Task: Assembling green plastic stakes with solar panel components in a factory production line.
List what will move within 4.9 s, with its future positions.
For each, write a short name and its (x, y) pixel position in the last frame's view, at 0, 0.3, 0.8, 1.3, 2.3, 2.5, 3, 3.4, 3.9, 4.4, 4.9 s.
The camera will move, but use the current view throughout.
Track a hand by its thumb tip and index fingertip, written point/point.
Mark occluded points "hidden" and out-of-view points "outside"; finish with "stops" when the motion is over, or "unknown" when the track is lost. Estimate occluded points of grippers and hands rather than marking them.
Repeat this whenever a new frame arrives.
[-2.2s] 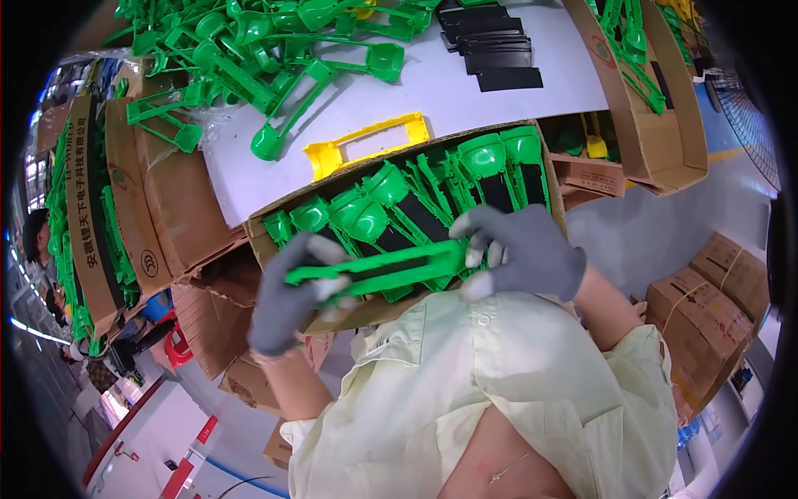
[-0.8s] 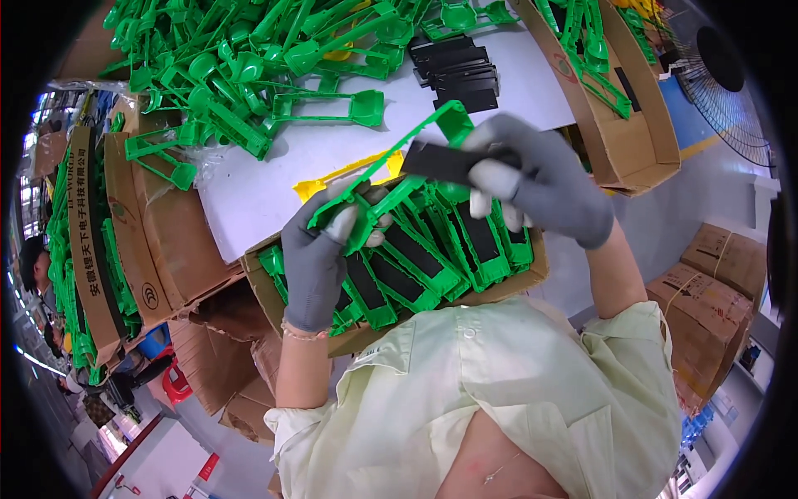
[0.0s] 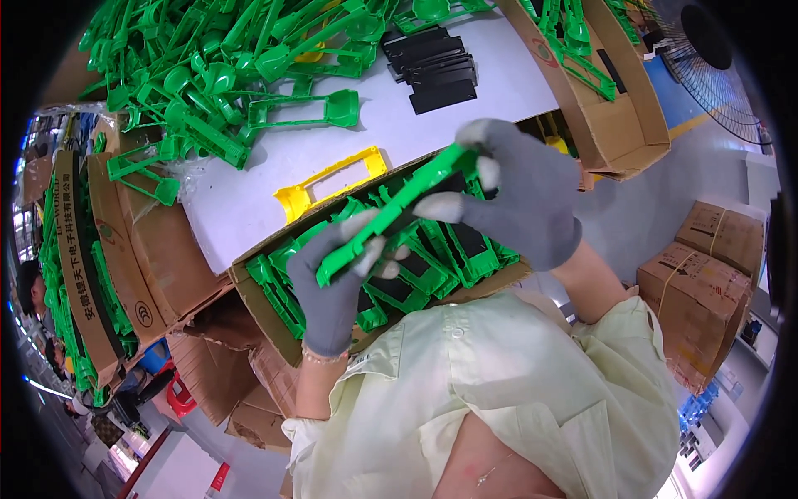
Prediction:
green plastic stake frame: (397, 210) (405, 276) (271, 312) (271, 283) stops
black solar panel: (409, 215) (349, 258) (276, 314) (298, 287) stops
green plastic stake frame: (305, 111) (305, 111) (305, 111) (302, 111) (189, 168) (203, 189) (373, 191) (387, 198) (403, 230) (348, 311) (275, 299)
black solar panel: (444, 96) (444, 96) (444, 96) (444, 96) (444, 86) (438, 116) (401, 184) (407, 202) (416, 232) (338, 275) (285, 306)
left hand: (380, 242)/(377, 211) (391, 288)/(393, 264) (258, 312)/(253, 299) (294, 123)/(276, 129) (210, 188)/(214, 184) (195, 225)/(189, 214) (343, 226)/(345, 202) (377, 235)/(372, 206) (391, 256)/(390, 231) (328, 327)/(328, 308) (211, 226)/(198, 217)
right hand: (440, 198)/(464, 138) (452, 260)/(456, 238) (456, 226)/(443, 182) (479, 93)/(480, 77) (443, 96)/(432, 75) (466, 97)/(462, 78) (431, 169)/(427, 149) (435, 189)/(435, 174) (454, 178)/(465, 142) (446, 286)/(430, 252) (476, 158)/(471, 130)

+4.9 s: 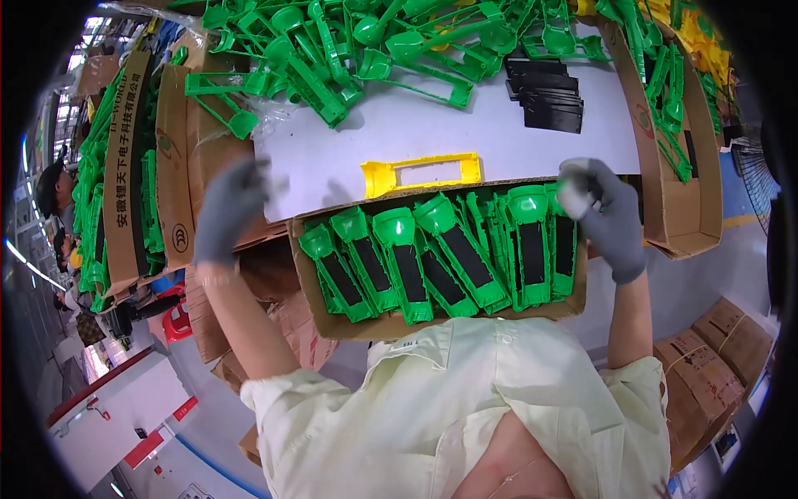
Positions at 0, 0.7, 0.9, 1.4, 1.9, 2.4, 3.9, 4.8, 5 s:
green plastic stake frame: hidden (309, 98) (317, 119) (236, 66) (491, 209) (496, 213) (504, 233) (509, 247) (492, 264)
black solar panel: (552, 120) (552, 120) (560, 126) (597, 118) (509, 217) (509, 228) (519, 236) (511, 251) (499, 268)
left hand: (283, 174)/(270, 162) (256, 86)/(245, 81) (259, 120)/(258, 100) (220, 99)/(220, 79) (434, 218)/(443, 193) (458, 236)/(463, 211) (455, 243)/(465, 220) (463, 257)/(465, 234) (464, 271)/(468, 253)
right hand: (564, 198)/(565, 170) (553, 131)/(564, 115) (561, 138)/(575, 124) (591, 136)/(592, 125) (520, 210)/(525, 189) (514, 220)/(524, 206) (519, 230)/(529, 215) (531, 241)/(537, 226) (525, 263)/(536, 249)

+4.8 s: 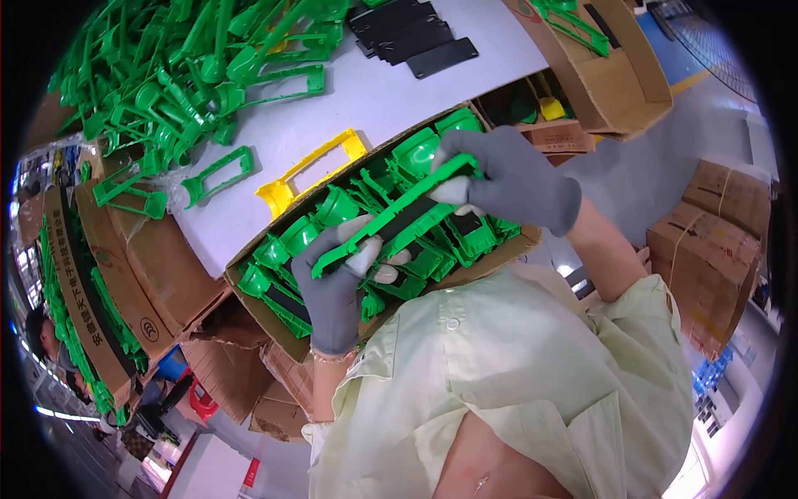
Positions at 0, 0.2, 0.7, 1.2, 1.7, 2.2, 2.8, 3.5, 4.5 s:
green plastic stake frame: (393, 218) (399, 239) (253, 320) (254, 295) (254, 295) (254, 295) (254, 295) (254, 295) hidden
black solar panel: (404, 220) (412, 237) (266, 317) (268, 298) (268, 298) (268, 298) (268, 298) (268, 298) hidden
green plastic stake frame: (218, 176) (218, 176) (218, 176) (225, 182) (221, 190) (359, 190) (360, 205) (356, 315) (236, 289)
black solar panel: (441, 57) (441, 57) (441, 57) (440, 60) (443, 48) (380, 191) (378, 207) hidden (267, 285)
left hand: (371, 242)/(369, 216) (383, 253)/(383, 233) (249, 306)/(244, 298) (212, 185)/(195, 185) (204, 229)/(208, 216) (333, 230)/(331, 196) (347, 238)/(341, 211) (358, 315)/(347, 300) (254, 102)/(225, 88)
right hand: (440, 193)/(443, 174) (450, 217)/(456, 197) (451, 203)/(427, 146) (456, 68)/(447, 46) (445, 66)/(440, 44) (415, 170)/(405, 147) (413, 172)/(433, 99) (424, 268)/(424, 244) (475, 61)/(468, 41)

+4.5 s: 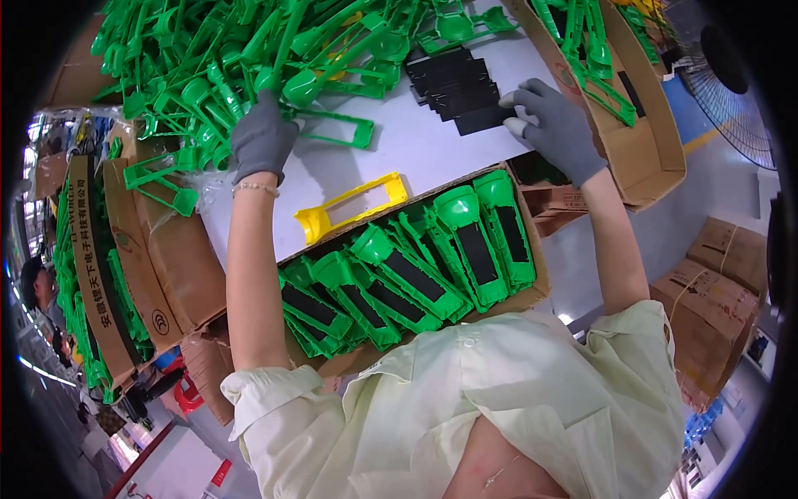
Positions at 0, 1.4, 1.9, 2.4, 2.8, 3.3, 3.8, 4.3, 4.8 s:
green plastic stake frame: (322, 125) (390, 235) (391, 230) (410, 242) (413, 279) (286, 338) (310, 317) stops
black solar panel: (485, 120) (413, 232) (436, 233) (428, 245) (421, 286) (289, 341) (305, 324) stops
green plastic stake frame: hidden hidden hidden hidden hidden hidden hidden (222, 131) (235, 155)
left hand: (298, 123)/(271, 104) (351, 272)/(355, 243) (357, 265)/(362, 239) (384, 273)/(383, 246) (389, 297)/(388, 273) (262, 333)/(252, 320) (268, 281)/(245, 240) (215, 116)/(201, 90) (207, 194)/(187, 172)
right hand: (512, 121)/(509, 101) (439, 219)/(436, 206) (461, 224)/(458, 215) (448, 235)/(451, 220) (463, 266)/(464, 244) (462, 290)/(442, 239) (506, 211)/(498, 174) (510, 139)/(510, 118) (488, 110)/(484, 88)

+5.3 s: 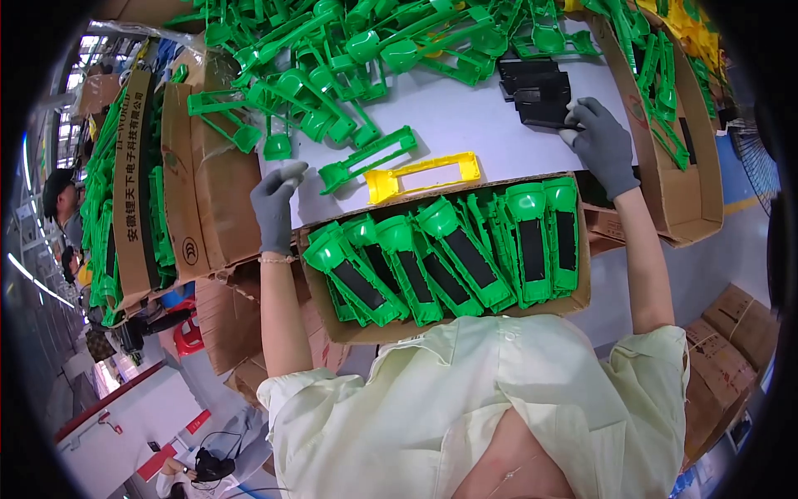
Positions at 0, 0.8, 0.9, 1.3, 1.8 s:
green plastic stake frame: (368, 158) (438, 190) (449, 193) (470, 209) (471, 211)
black solar panel: (546, 115) (479, 206) (477, 210) (492, 220) (484, 224)
left hand: (299, 183)/(306, 164) (395, 218)/(398, 193) (408, 225)/(411, 199) (434, 233)/(439, 209) (437, 238)/(445, 211)
right hand: (566, 131)/(571, 112) (513, 196)/(505, 187) (505, 200)/(502, 190) (510, 210)/(513, 198) (515, 211)/(517, 199)

